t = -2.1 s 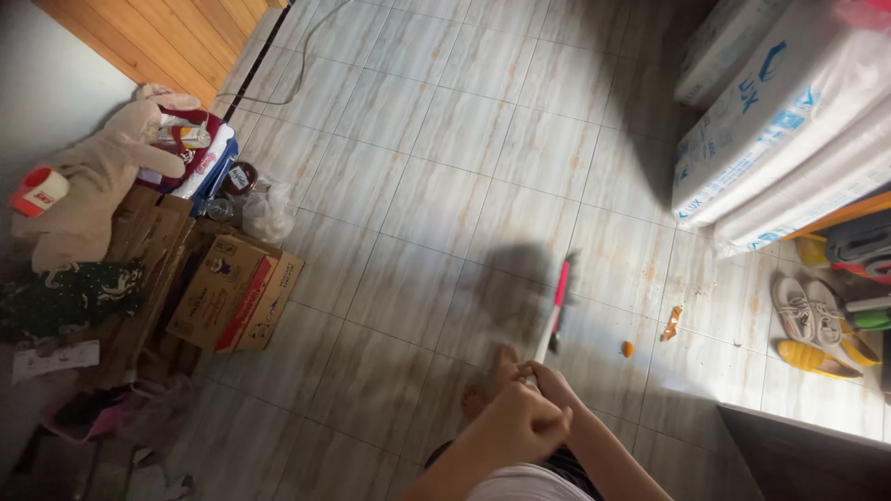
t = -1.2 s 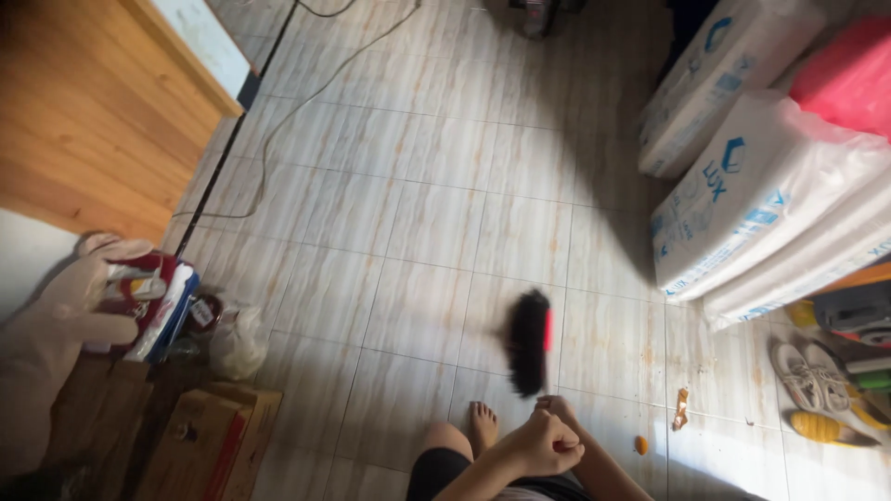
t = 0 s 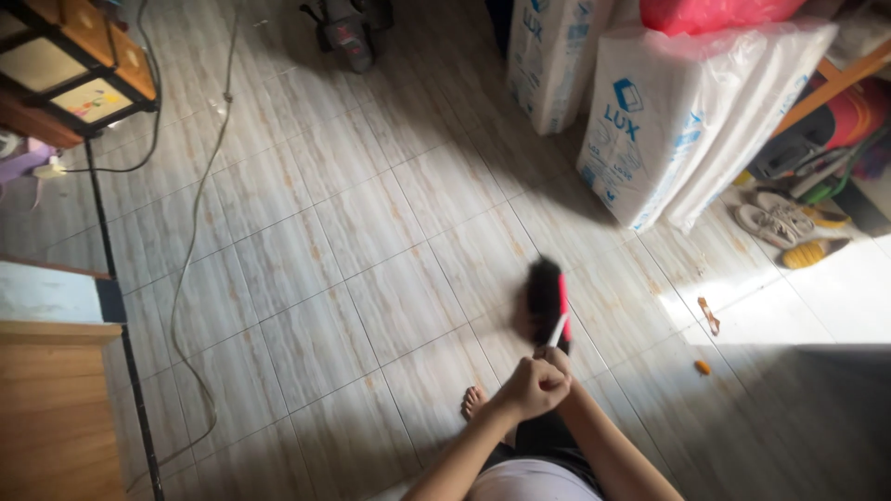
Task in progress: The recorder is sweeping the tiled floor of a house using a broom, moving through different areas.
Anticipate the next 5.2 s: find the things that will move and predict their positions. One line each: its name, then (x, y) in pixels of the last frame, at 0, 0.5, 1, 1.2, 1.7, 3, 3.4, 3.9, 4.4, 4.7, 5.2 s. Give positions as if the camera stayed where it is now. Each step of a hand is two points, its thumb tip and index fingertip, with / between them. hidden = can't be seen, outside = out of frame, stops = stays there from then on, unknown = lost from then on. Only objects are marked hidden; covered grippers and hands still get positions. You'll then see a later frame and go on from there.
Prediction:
red broom with black bristles and white handle: (558, 319) (552, 290) (755, 294) (843, 282) (815, 267) (854, 264) (709, 360) (790, 436) outside outside outside
left hand: (569, 380)/(549, 392) (705, 443)/(672, 444) (807, 396)/(778, 395) (865, 382)/(832, 382) outside (859, 376)/(829, 373) outside outside outside outside outside
right hand: (507, 362)/(522, 369) (591, 355)/(599, 366) (693, 346)/(695, 351) (752, 332)/(761, 340) (785, 322)/(797, 331) (748, 316)/(757, 333) (692, 417)/(702, 427) (658, 450)/(654, 454) outside outside outside

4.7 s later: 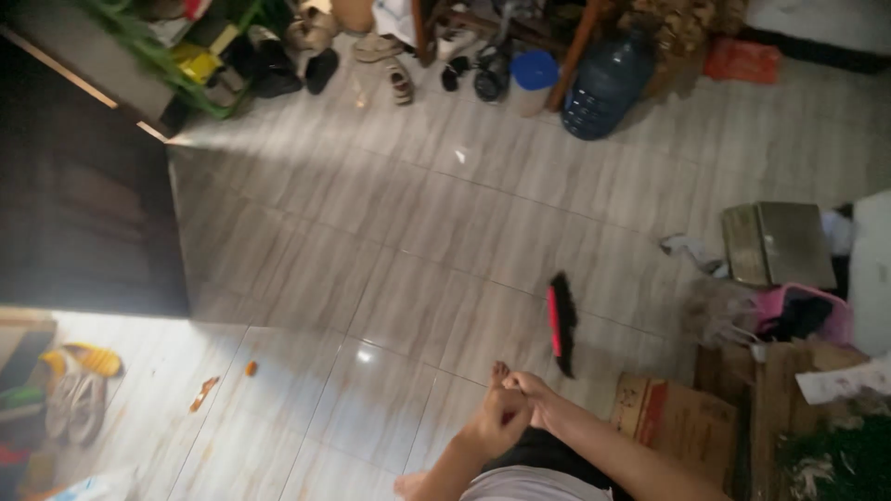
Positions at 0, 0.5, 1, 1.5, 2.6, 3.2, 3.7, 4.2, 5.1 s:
red broom with black bristles and white handle: (557, 331) (565, 248) (742, 289) (643, 142) (657, 120) (773, 22) (555, 26) outside outside
left hand: (527, 417)/(517, 425) (713, 429)/(692, 423) (691, 337)/(674, 333) (753, 266)/(728, 263) (853, 173)/(839, 172) (789, 91)/(778, 94) (693, 29)/(684, 37) unknown
right hand: (505, 382)/(514, 384) (600, 347)/(601, 351) (639, 326)/(635, 329) (687, 229)/(663, 220) (698, 185)/(700, 187) (744, 94)/(745, 99) (624, 47)/(617, 55) (614, 5)/(602, 17) (521, 4)/outside

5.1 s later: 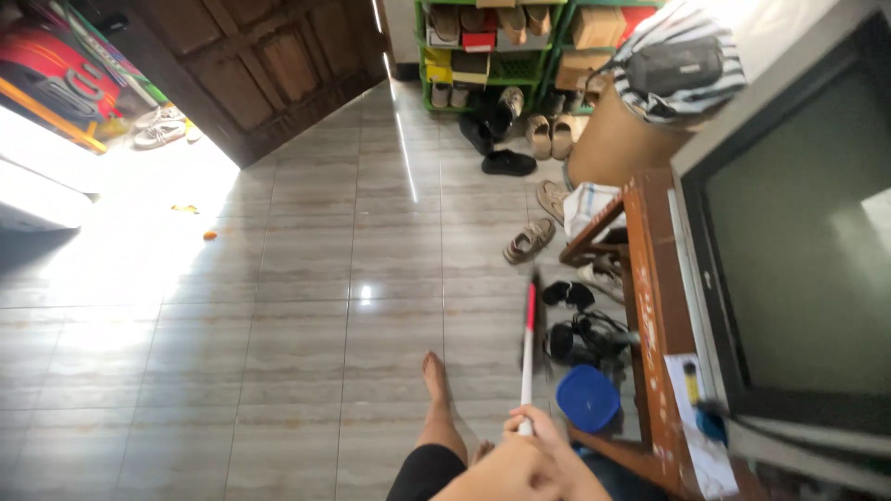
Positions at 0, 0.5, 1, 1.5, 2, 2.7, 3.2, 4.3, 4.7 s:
red broom with black bristles and white handle: (529, 342) (397, 244) (465, 184) (406, 99) (432, 89) outside outside (210, 3) (324, 3)
left hand: (540, 471)/(527, 472) (481, 339)/(473, 339) (465, 240)/(459, 247) (510, 136)/(502, 143) (449, 105)/(437, 112) outside outside outside outside/(343, 1)
right hand: (510, 409)/(522, 423) (435, 300)/(438, 306) (456, 253)/(460, 257) (461, 149)/(460, 152) (439, 159)/(440, 161) (395, 38)/(402, 36) outside (288, 12)/(288, 13) (353, 56)/(358, 52)

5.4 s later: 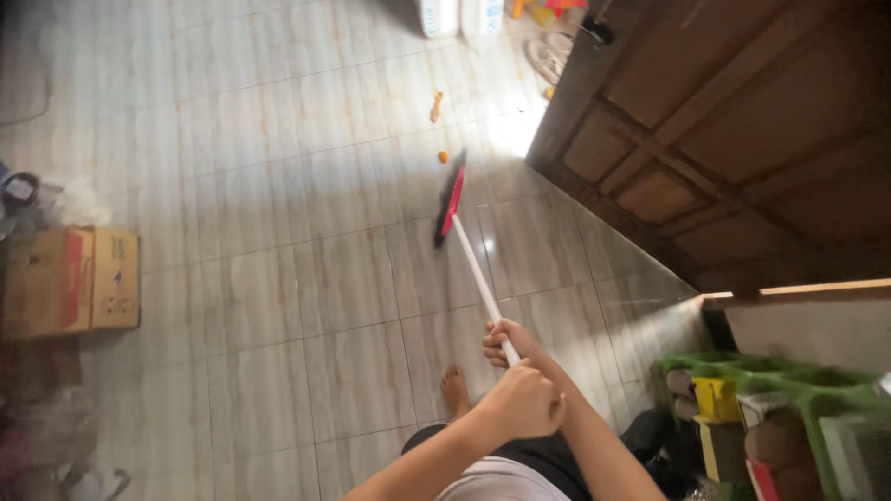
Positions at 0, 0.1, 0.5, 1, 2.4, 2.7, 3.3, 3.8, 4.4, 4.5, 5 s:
red broom with black bristles and white handle: (464, 242) (461, 239) (410, 383) (497, 309) (349, 308) (257, 426) (155, 404) (112, 262) outside outside outside
left hand: (565, 407)/(546, 413) (583, 407)/(560, 421) (626, 363)/(596, 375) (614, 331)/(608, 349) (337, 400)/(344, 422) (312, 415)/(324, 428) (214, 338)/(224, 351) (105, 315)/(120, 332) (9, 294)/(24, 300) outside outside
right hand: (496, 332)/(496, 328) (502, 338)/(499, 332) (510, 386)/(505, 390) (538, 329)/(538, 335) (360, 358)/(365, 362) (331, 410)/(333, 410) (222, 363)/(231, 363) (179, 305)/(184, 307) (58, 306)/(49, 314) (62, 298)/(52, 310) outside

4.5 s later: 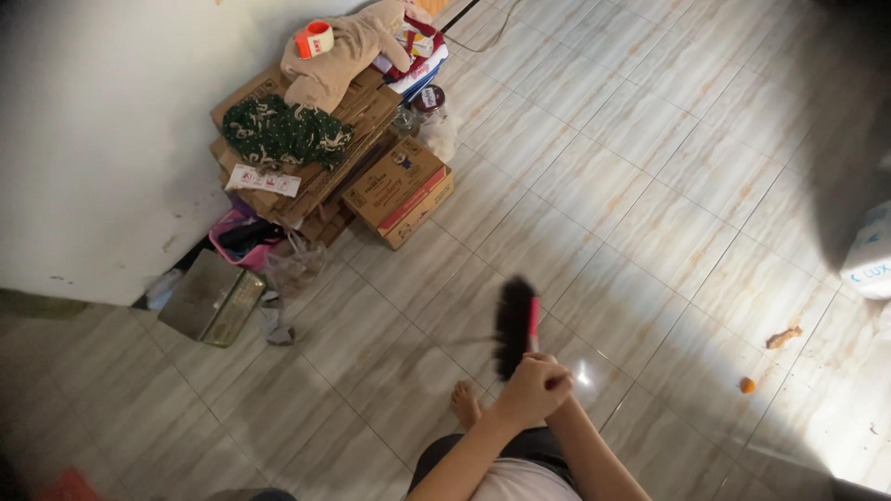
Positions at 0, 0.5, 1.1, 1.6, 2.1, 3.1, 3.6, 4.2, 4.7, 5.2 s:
red broom with black bristles and white handle: (526, 331) (489, 216) (578, 171) (516, 45) (528, 36) outside outside outside outside outside
left hand: (571, 380)/(566, 383) (576, 304)/(561, 316) (596, 187)/(587, 193) (605, 76)/(586, 92) (557, 28)/(551, 42) outside outside outside outside outside
right hand: (535, 350)/(525, 357) (514, 264)/(523, 276) (581, 215)/(573, 222) (540, 106)/(551, 111) (538, 76)/(540, 83) outside outside outside outside outside

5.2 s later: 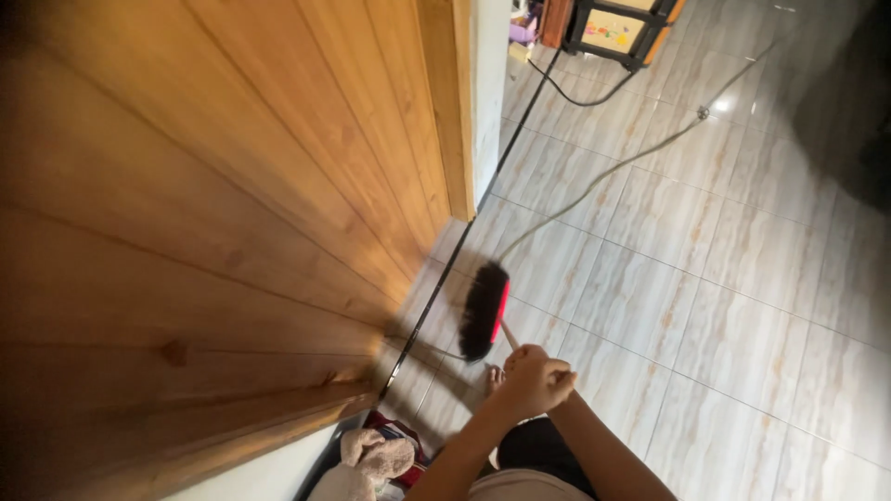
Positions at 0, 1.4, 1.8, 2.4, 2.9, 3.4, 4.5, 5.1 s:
red broom with black bristles and white handle: (496, 317) (501, 89) (590, 45) outside outside outside outside outside
left hand: (575, 381)/(564, 393) (569, 158)/(554, 165) (610, 71)/(601, 83) outside/(679, 3) outside outside unknown
right hand: (535, 355)/(519, 360) (546, 156)/(526, 157) (561, 119)/(558, 123) (630, 37)/(632, 33) outside outside outside outside

